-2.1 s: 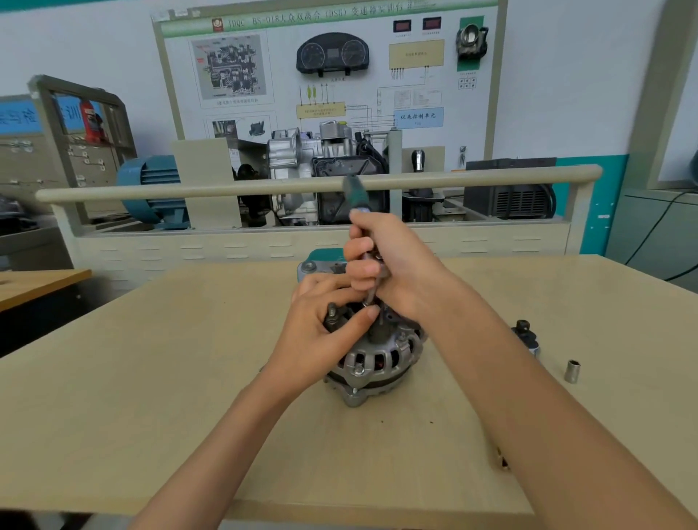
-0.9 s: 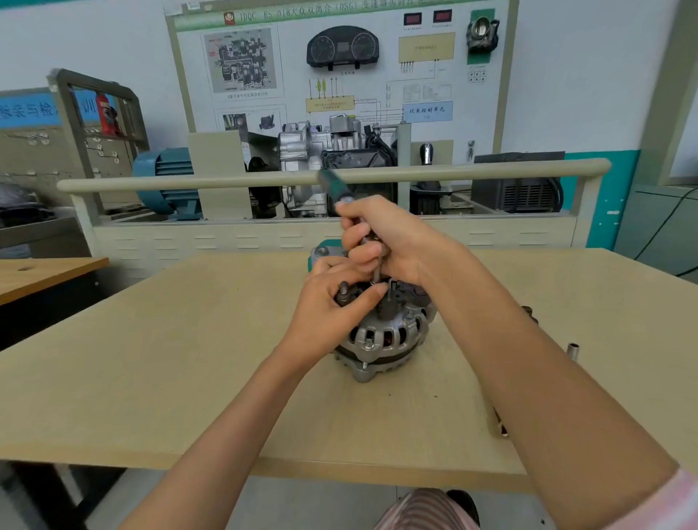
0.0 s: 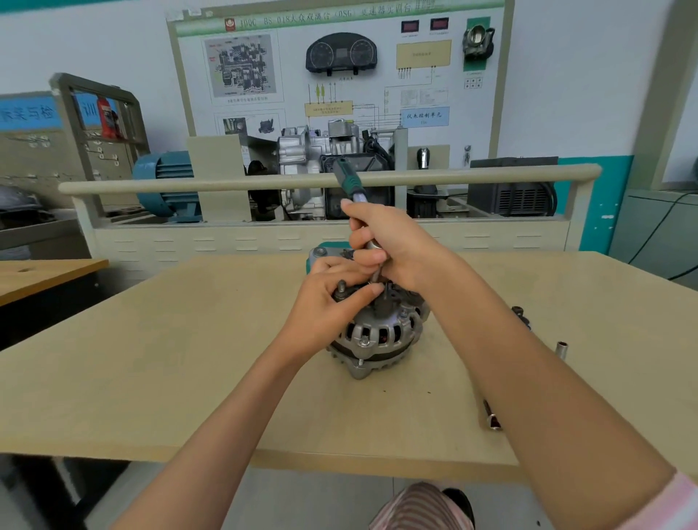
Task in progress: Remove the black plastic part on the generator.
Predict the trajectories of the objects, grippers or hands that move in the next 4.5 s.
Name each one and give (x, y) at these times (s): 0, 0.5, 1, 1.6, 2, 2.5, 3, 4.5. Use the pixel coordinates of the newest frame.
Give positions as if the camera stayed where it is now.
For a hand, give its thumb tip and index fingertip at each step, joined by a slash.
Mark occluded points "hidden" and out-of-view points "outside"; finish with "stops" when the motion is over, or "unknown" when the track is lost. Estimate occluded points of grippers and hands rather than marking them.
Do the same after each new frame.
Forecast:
green-handled ratchet wrench: (361, 203) (435, 230) (354, 205) (356, 205) (349, 207) (360, 205) (375, 199) (367, 202)
right hand: (339, 202)/(350, 222) (413, 223)/(396, 223) (346, 196)/(333, 227) (351, 198)/(341, 224) (341, 206)/(353, 225) (345, 207)/(362, 219) (356, 214)/(360, 220) (345, 212)/(353, 223)

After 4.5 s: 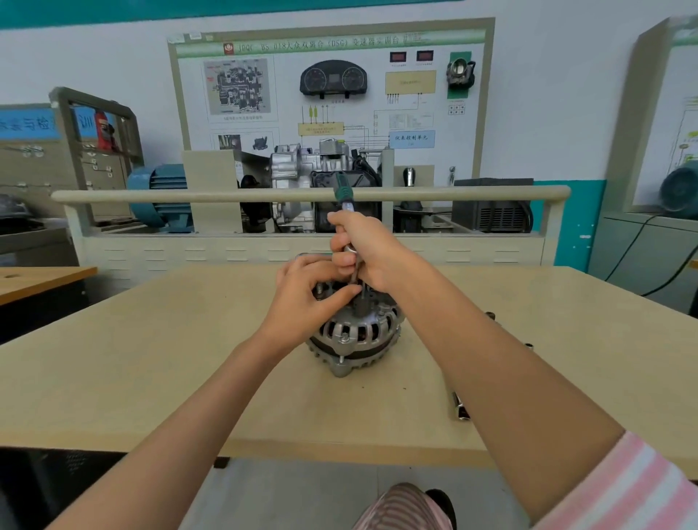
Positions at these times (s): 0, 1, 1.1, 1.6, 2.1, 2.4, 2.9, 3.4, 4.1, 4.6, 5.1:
green-handled ratchet wrench: (348, 210) (348, 207) (359, 209) (363, 210) (364, 210) (368, 209) (365, 211) (362, 211) (363, 211) (367, 211) (333, 210)
left hand: (357, 285)/(359, 270) (355, 289)/(358, 274) (350, 288)/(356, 262) (339, 302)/(310, 250) (338, 303)/(306, 251) (345, 293)/(314, 248) (334, 311)/(306, 247) (336, 297)/(316, 253) (347, 310)/(341, 256) (356, 306)/(352, 259) (354, 299)/(369, 266)
right hand: (328, 219)/(335, 228) (330, 215)/(340, 229) (338, 214)/(349, 225) (343, 215)/(352, 226) (344, 216)/(354, 227) (347, 215)/(357, 227) (343, 216)/(355, 229) (341, 215)/(350, 230) (342, 214)/(347, 231) (344, 213)/(351, 230) (318, 218)/(343, 232)

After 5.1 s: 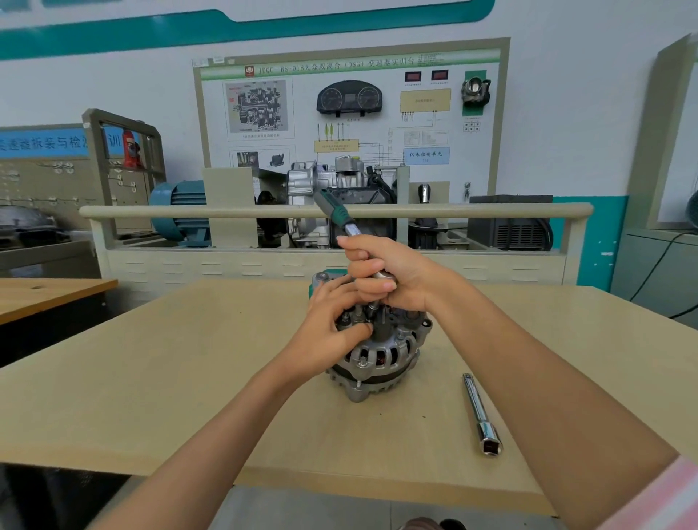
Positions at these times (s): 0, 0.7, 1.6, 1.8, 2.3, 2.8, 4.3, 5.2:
green-handled ratchet wrench: (353, 232) (362, 230) (384, 227) (388, 227) (383, 229) (387, 228) (406, 212) (385, 208)
left hand: (373, 322)/(389, 289) (368, 328)/(364, 283) (371, 321)/(351, 268) (367, 317)/(351, 265) (342, 295)/(348, 275) (363, 316)/(371, 303) (368, 312)/(375, 302) (368, 312)/(373, 302)
right hand: (338, 239)/(363, 254) (343, 235)/(361, 255) (366, 233)/(382, 252) (370, 232)/(387, 253) (366, 234)/(381, 256) (369, 232)/(384, 256) (386, 206)/(394, 227) (364, 211)/(373, 226)

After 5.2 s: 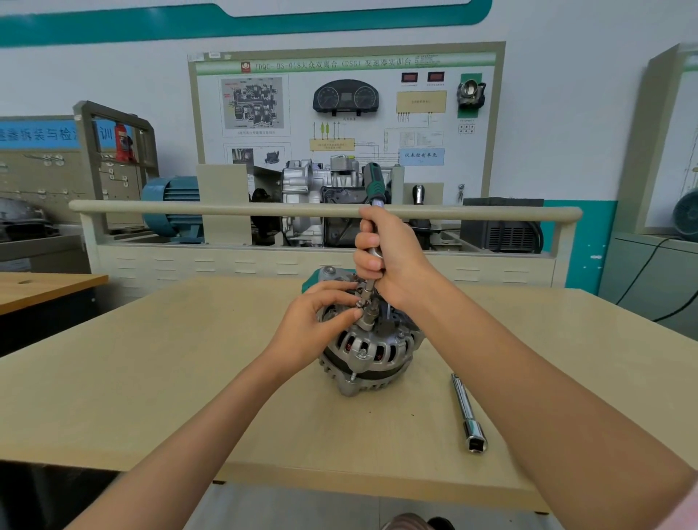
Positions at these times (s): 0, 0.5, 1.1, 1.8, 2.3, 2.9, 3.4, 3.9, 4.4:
green-handled ratchet wrench: (377, 210) (370, 214) (352, 211) (331, 221) (390, 225) (378, 225) (329, 225) (355, 210) (406, 220)
left hand: (359, 311)/(365, 301) (356, 314)/(362, 304) (353, 315)/(358, 305) (352, 308)/(364, 298) (349, 316)/(362, 298) (358, 308)/(363, 293) (366, 301)/(375, 293) (367, 298)/(371, 289) (367, 294)/(378, 287)
right hand: (357, 212)/(366, 227) (350, 219)/(360, 229) (332, 223)/(345, 238) (314, 225)/(333, 244) (374, 220)/(354, 239) (361, 227)/(366, 234) (309, 236)/(323, 261) (344, 210)/(335, 238) (389, 223)/(382, 232)

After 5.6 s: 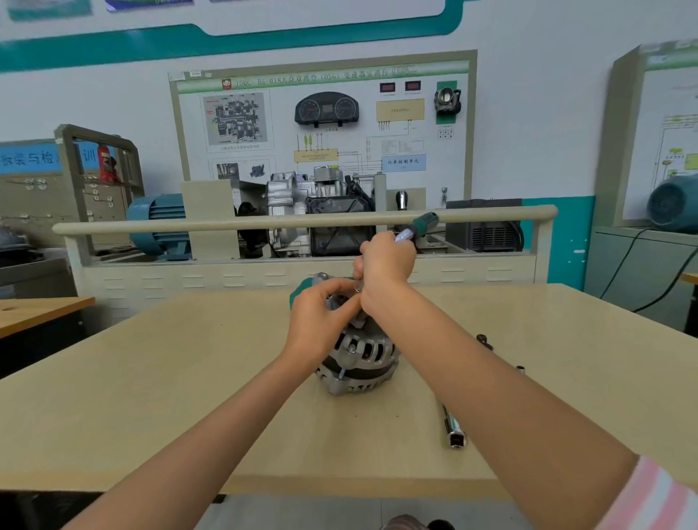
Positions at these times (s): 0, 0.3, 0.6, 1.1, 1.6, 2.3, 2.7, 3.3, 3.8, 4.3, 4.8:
green-handled ratchet wrench: (401, 237) (365, 228) (341, 225) (383, 233) (311, 234) (319, 232) (320, 234) (333, 237) (315, 235) (384, 249) (297, 246)
left hand: (361, 296)/(368, 287) (360, 288)/(373, 300) (355, 300)/(364, 286) (345, 308)/(354, 295) (342, 306)/(349, 295) (342, 307)/(350, 299) (342, 310)/(349, 301) (331, 305)/(345, 297) (336, 313)/(346, 299) (327, 324)/(338, 313) (336, 312)/(348, 303)
right hand: (384, 242)/(376, 242) (350, 241)/(343, 241) (329, 234)/(322, 244) (362, 239)/(355, 242) (298, 244)/(290, 251) (310, 243)/(304, 249) (311, 241)/(301, 251) (322, 243)/(316, 248) (307, 246)/(300, 256) (358, 246)/(349, 252) (281, 240)/(288, 271)

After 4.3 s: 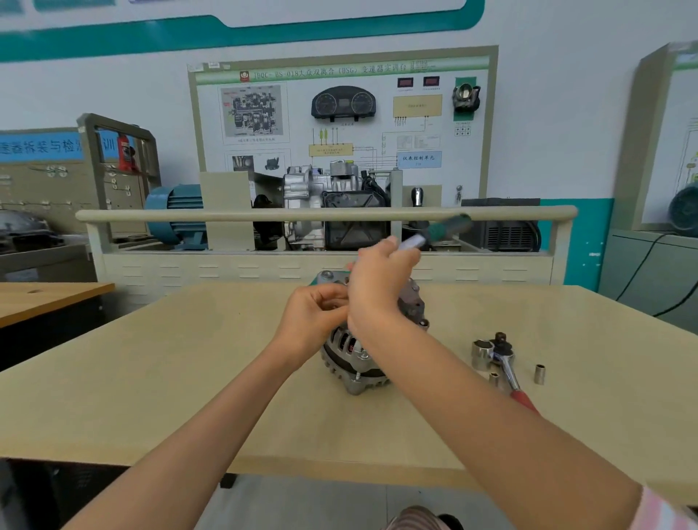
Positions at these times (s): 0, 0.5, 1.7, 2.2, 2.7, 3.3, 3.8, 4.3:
green-handled ratchet wrench: (412, 243) (328, 237) (404, 235) (330, 228) (328, 229) (344, 226) (366, 230) (324, 232)
left hand: (352, 315)/(364, 304) (362, 304)/(374, 295) (353, 314)/(366, 305) (365, 302)/(374, 294) (357, 302)/(364, 311) (354, 309)/(366, 318) (353, 307)/(366, 308) (356, 301)/(341, 327)
right hand: (386, 239)/(376, 244) (312, 230)/(318, 261) (389, 229)/(368, 240) (318, 244)/(324, 258) (315, 245)/(305, 251) (335, 237)/(324, 243) (344, 243)/(334, 242) (319, 256)/(293, 248)

